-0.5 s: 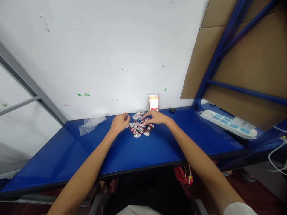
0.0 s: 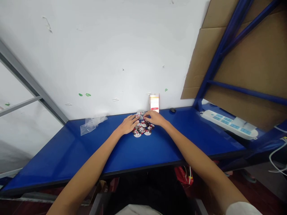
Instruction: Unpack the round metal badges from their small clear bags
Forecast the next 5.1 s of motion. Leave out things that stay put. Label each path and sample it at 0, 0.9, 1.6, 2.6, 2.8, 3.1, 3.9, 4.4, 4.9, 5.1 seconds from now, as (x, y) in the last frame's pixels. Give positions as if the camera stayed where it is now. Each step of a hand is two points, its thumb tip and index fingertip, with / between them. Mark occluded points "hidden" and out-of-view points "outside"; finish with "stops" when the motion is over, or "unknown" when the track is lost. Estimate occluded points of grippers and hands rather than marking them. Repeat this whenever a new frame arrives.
small clear plastic bag: (142, 119) (137, 116) (137, 115) (137, 115) (135, 114) (135, 115) (136, 117) (135, 116) (134, 115) (133, 114)
small clear plastic bag: (140, 115) (137, 116) (137, 115) (138, 115) (137, 115) (136, 116) (136, 117) (136, 116) stops
round metal badge: (139, 114) (135, 115) (136, 115) (135, 114) (133, 114) (131, 115) (132, 117) (131, 116) (131, 116) (131, 113)
left hand: (138, 122)/(140, 117) (136, 115)/(137, 113) (135, 114)/(136, 114) (134, 114)/(135, 114) (132, 113)/(133, 114) stops
right hand: (145, 118)/(144, 118) (138, 117)/(138, 111) (141, 113)/(142, 114) (143, 114)/(141, 113) (142, 114)/(141, 111) (140, 116)/(140, 114) (140, 117)/(140, 114) (141, 116)/(142, 107) (141, 116)/(140, 115) (140, 115)/(138, 114)

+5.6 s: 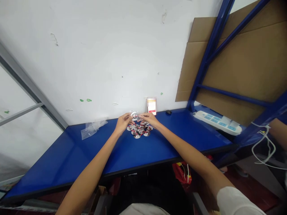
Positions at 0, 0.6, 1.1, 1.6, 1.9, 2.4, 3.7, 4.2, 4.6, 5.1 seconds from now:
small clear plastic bag: (135, 117) (135, 116) (129, 113) (95, 119) (102, 120) stops
round metal badge: (134, 116) (135, 116) (141, 113) (141, 115) (142, 114) (139, 117) (141, 116) hidden hidden hidden
left hand: (134, 117)/(134, 115) (133, 116)/(134, 114) (124, 115)/(124, 114) (93, 117)/(92, 116) (95, 116)/(91, 113) (138, 120)/(139, 115) (132, 122)/(133, 123) (135, 121)/(136, 123) (132, 121)/(138, 121) (130, 117)/(131, 114)
right hand: (139, 117)/(137, 117) (139, 117)/(139, 117) (142, 113)/(144, 115) (143, 113)/(146, 115) (144, 112)/(146, 114) (140, 115)/(144, 116) (144, 118)/(141, 117) (149, 115)/(147, 114) (149, 114)/(147, 115) (147, 115)/(145, 116)

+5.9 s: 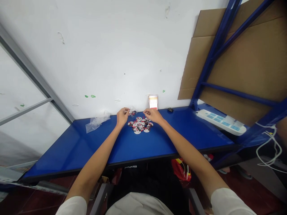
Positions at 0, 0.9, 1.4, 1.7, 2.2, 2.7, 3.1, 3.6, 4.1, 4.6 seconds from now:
small clear plastic bag: (132, 112) (140, 111) (143, 110) (146, 107) (143, 115) (145, 117) (153, 119) (153, 121) stops
round metal badge: (134, 113) (143, 111) (136, 117) (133, 115) (134, 114) (137, 117) (130, 115) (132, 119) (133, 121) hidden
left hand: (130, 111)/(131, 110) (135, 112)/(137, 112) (136, 114)/(137, 114) (134, 113)/(134, 113) (139, 114)/(139, 114) (137, 117)/(140, 114) (130, 116)/(133, 114) (134, 119)/(135, 119) (137, 120)/(136, 121) (134, 121)/(135, 121)
right hand: (145, 114)/(143, 114) (143, 108)/(144, 109) (145, 106)/(144, 106) (153, 102)/(153, 104) (140, 115)/(139, 113) (143, 113)/(142, 113) (149, 115)/(147, 115) (148, 117)/(146, 116) stops

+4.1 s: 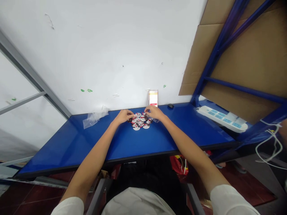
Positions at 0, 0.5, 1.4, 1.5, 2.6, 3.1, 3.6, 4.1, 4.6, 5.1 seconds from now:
small clear plastic bag: (152, 118) (153, 118) (153, 117) (157, 116) (157, 116) (158, 115) (156, 115) (152, 116) (150, 117) (148, 117)
pile of round metal badges: (140, 121) (140, 121) (140, 121) (140, 121) (138, 119) (137, 120) (133, 120) (131, 120) (129, 121) (129, 121)
left hand: (136, 116)/(135, 117) (133, 116)/(134, 117) (133, 113)/(133, 114) (133, 111)/(133, 112) (153, 126)/(156, 119) (150, 123)/(154, 119) (143, 123)/(148, 119) (140, 118)/(144, 113) (129, 109)/(131, 111) (116, 106)/(120, 109)
right hand: (147, 113)/(145, 113) (147, 113)/(145, 112) (147, 111)/(146, 111) (150, 108)/(149, 109) (150, 111)/(147, 111) (152, 108)/(150, 109) (150, 109)/(149, 111) (147, 113)/(145, 111) (150, 115)/(144, 111) (150, 115)/(143, 111)

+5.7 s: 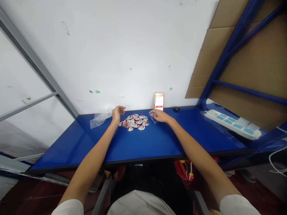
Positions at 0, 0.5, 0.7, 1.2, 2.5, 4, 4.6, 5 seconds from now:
small clear plastic bag: (154, 118) (154, 118) (153, 118) (154, 118) (153, 114) (146, 121) (143, 117) (142, 117)
left hand: (120, 106)/(125, 109) (123, 119)/(119, 121) (124, 121)/(120, 122) (124, 121)/(122, 122) (131, 110)/(131, 113) (144, 117)/(143, 115) (140, 113)/(139, 114) (139, 112)/(139, 113)

